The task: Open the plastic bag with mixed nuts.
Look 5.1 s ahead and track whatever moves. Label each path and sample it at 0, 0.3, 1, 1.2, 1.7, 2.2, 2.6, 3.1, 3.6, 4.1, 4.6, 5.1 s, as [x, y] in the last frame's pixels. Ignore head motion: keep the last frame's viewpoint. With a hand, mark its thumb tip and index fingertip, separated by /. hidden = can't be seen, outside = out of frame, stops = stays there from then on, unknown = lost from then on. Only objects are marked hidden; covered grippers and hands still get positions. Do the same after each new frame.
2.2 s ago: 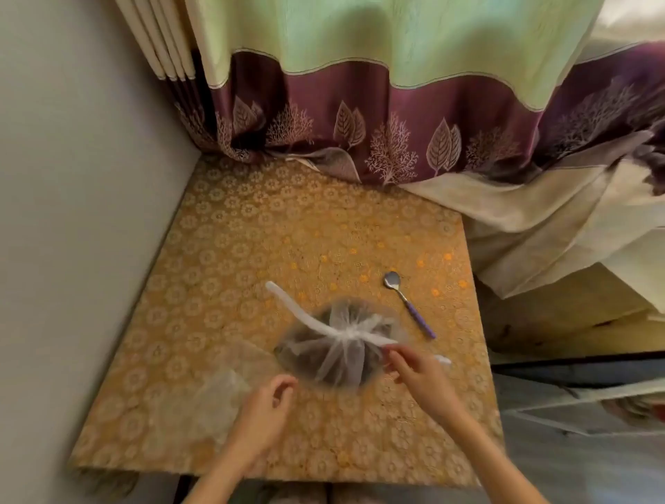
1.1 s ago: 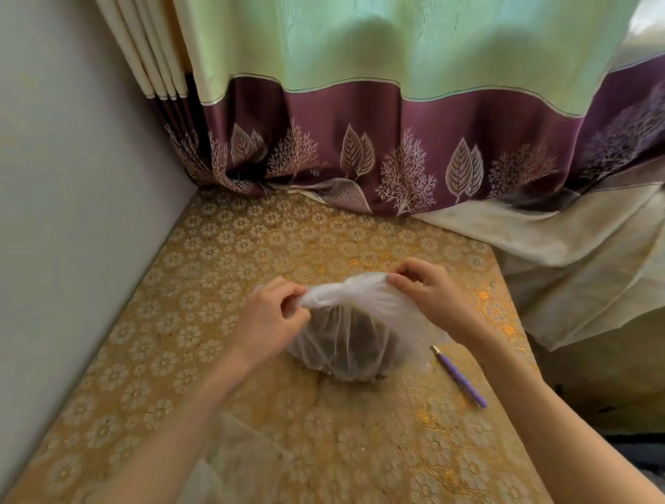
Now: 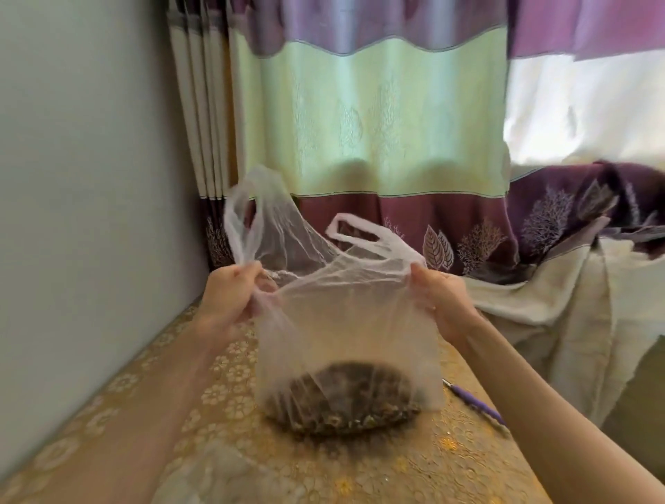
large plastic bag of mixed nuts: [345, 348] [342, 387] [346, 406] [353, 417] [357, 435] [372, 426] [372, 430] [363, 410] [358, 413] [344, 418] [347, 410] [351, 417]
left hand: [259, 266]/[268, 279] [268, 298]/[262, 319] [229, 344]/[237, 336] [250, 382]/[258, 383] [231, 389]/[261, 376] [327, 413]/[301, 368] [330, 431]/[303, 391] [271, 359]/[288, 354] [267, 364]/[288, 370] [264, 362]/[275, 368] [255, 355]/[276, 368] [267, 353]/[270, 348]
right hand: [410, 265]/[405, 279] [382, 266]/[382, 258] [396, 331]/[417, 368] [405, 366]/[408, 343] [441, 405]/[440, 363] [435, 389]/[476, 361] [433, 403]/[452, 417] [470, 347]/[454, 351] [452, 331]/[463, 317] [396, 394]/[405, 353] [423, 344]/[423, 354] [424, 332]/[423, 322]

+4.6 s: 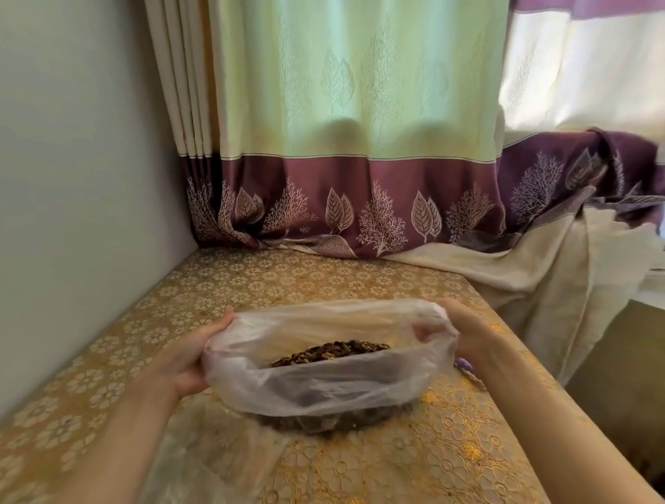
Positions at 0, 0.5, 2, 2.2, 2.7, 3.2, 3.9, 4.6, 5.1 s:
large plastic bag of mixed nuts: [332, 366] [336, 372] [334, 370] [334, 371] [333, 373] [333, 369] [332, 373] [325, 343] [326, 345]
left hand: [240, 315]/[262, 328] [252, 311]/[255, 307] [261, 341]/[263, 337] [247, 316]/[249, 297] [268, 402]/[270, 397] [265, 398]/[252, 426] [263, 351]/[251, 374] [251, 312]/[253, 319] [201, 388]/[195, 383]
right hand: [408, 304]/[408, 313] [410, 292]/[410, 282] [401, 320]/[398, 319] [414, 302]/[411, 300] [400, 376]/[397, 374] [387, 387]/[401, 409] [393, 348]/[406, 363] [394, 305]/[392, 315] [272, 414]/[276, 421]

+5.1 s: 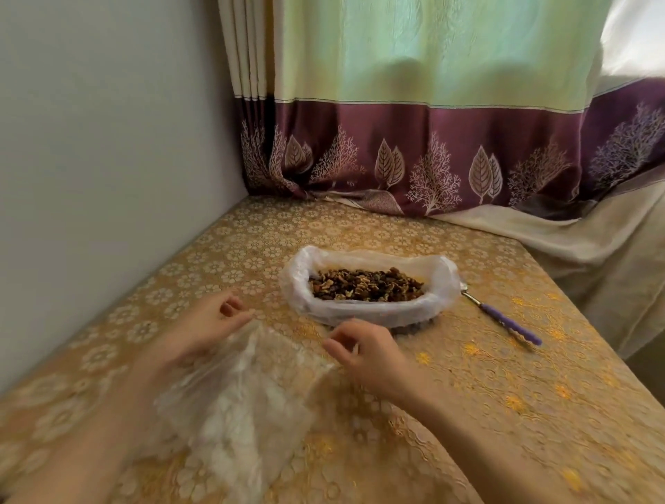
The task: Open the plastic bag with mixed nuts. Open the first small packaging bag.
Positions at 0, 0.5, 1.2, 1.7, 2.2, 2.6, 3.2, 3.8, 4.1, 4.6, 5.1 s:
small clear zip bag: [260, 400] [247, 395] [355, 321] [349, 329] [285, 261] [344, 297] [348, 293] [344, 292] [342, 294] [355, 283] [346, 309]
pile of small clear zip bags: [203, 400] [161, 414] [215, 318] [216, 323] stops
left hand: [255, 313]/[249, 308] [183, 340]/[204, 325] [252, 308]/[245, 288] [328, 275]/[327, 265] [240, 251]/[243, 251] [343, 317]/[345, 315] [362, 322]/[360, 316] [350, 317]/[353, 319] [347, 314]/[352, 318] [363, 324]/[360, 322] [328, 296]/[331, 290]
right hand: [319, 341]/[322, 348] [249, 374]/[266, 377] [363, 304]/[359, 317] [357, 319]/[347, 321] [363, 309]/[351, 321] [362, 310]/[355, 320] [357, 318]/[352, 320] [350, 317]/[349, 326] [347, 323]/[345, 330] [388, 303]/[379, 300] [380, 308]/[365, 311]

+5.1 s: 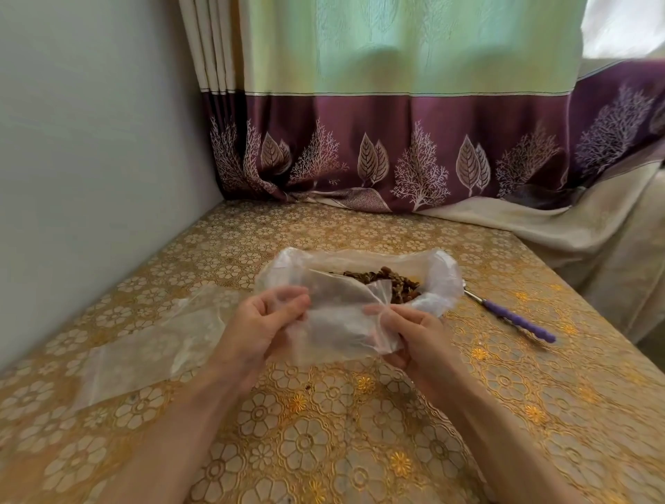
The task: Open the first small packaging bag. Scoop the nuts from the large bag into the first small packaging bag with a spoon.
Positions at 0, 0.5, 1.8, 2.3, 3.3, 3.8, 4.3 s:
spoon with purple handle: [502, 313] [502, 313] [502, 313] [502, 313] [492, 306] [508, 274] [444, 270]
small clear zip bag: [335, 317] [332, 317] [315, 316] [318, 325] [315, 324] [311, 317] [284, 305]
left hand: [313, 302]/[316, 295] [303, 296]/[298, 316] [283, 286]/[277, 316] [372, 381]/[355, 281] [356, 355]/[329, 289] [349, 348]/[320, 283] [323, 325]/[288, 273]
right hand: [375, 312]/[358, 317] [365, 320]/[360, 312] [363, 310]/[350, 307] [349, 324]/[346, 309] [497, 308]/[504, 295] [515, 291]/[519, 287] [469, 247]/[460, 259]

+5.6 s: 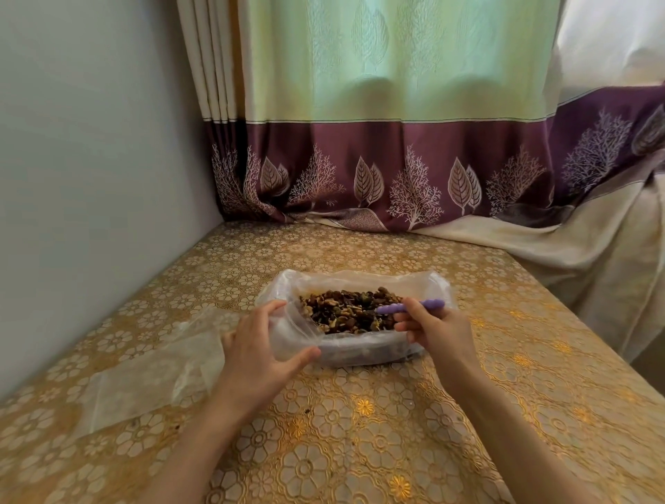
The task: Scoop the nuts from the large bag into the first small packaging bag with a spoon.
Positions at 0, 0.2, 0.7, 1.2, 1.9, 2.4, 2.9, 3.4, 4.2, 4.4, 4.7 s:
spoon with purple handle: [390, 309] [392, 306] [387, 293] [292, 276] [394, 281] [386, 298] [388, 296] [388, 281] [345, 273] [395, 267] [416, 275]
small clear zip bag: [286, 335] [286, 333] [282, 335] [261, 332] [258, 326] [267, 327] [280, 328] [282, 333] [271, 331] [274, 330] [281, 333]
left hand: [322, 355]/[285, 296] [321, 348]/[285, 297] [320, 346]/[287, 302] [299, 320]/[274, 291] [291, 312]/[258, 281] [298, 319]/[265, 284] [310, 331]/[270, 283] [306, 330]/[285, 304] [293, 309]/[263, 286] [298, 312]/[267, 285] [303, 315]/[273, 284]
right hand: [406, 298]/[391, 311] [414, 294]/[397, 306] [416, 278]/[402, 286] [328, 253]/[315, 260] [415, 268]/[404, 276] [403, 281]/[394, 295] [409, 279]/[395, 294] [417, 265]/[404, 277] [379, 257]/[366, 265] [425, 249]/[412, 263] [433, 261]/[423, 269]

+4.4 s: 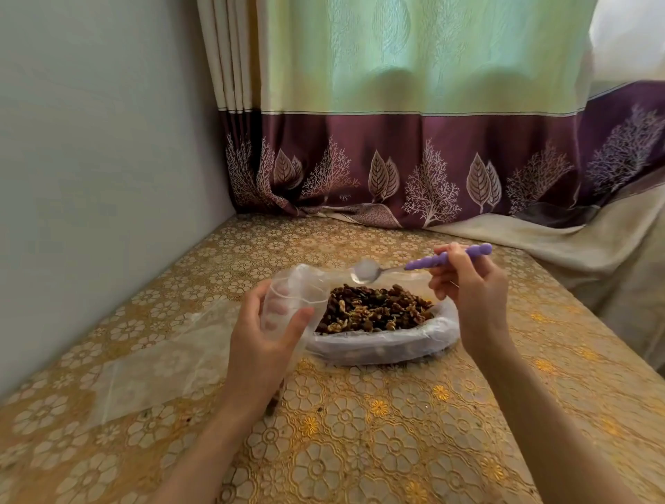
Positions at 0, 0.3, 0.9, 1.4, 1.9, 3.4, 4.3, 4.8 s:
spoon with purple handle: [419, 264] [439, 273] [421, 294] [410, 293] [380, 265] [431, 292] [427, 282] [358, 275]
small clear zip bag: [289, 325] [296, 328] [298, 329] [295, 328] [293, 329] [288, 326] [302, 331] [299, 330]
left hand: [314, 307]/[282, 279] [320, 311]/[288, 278] [323, 314]/[291, 280] [321, 317]/[288, 283] [317, 314]/[292, 292] [307, 307]/[280, 278] [325, 321]/[294, 288] [320, 316]/[291, 284]
right hand: [448, 247]/[434, 261] [455, 259]/[445, 267] [440, 281]/[422, 297] [439, 283]/[422, 291] [418, 242]/[403, 261] [450, 269]/[436, 283] [458, 261]/[446, 275] [389, 244]/[375, 266]

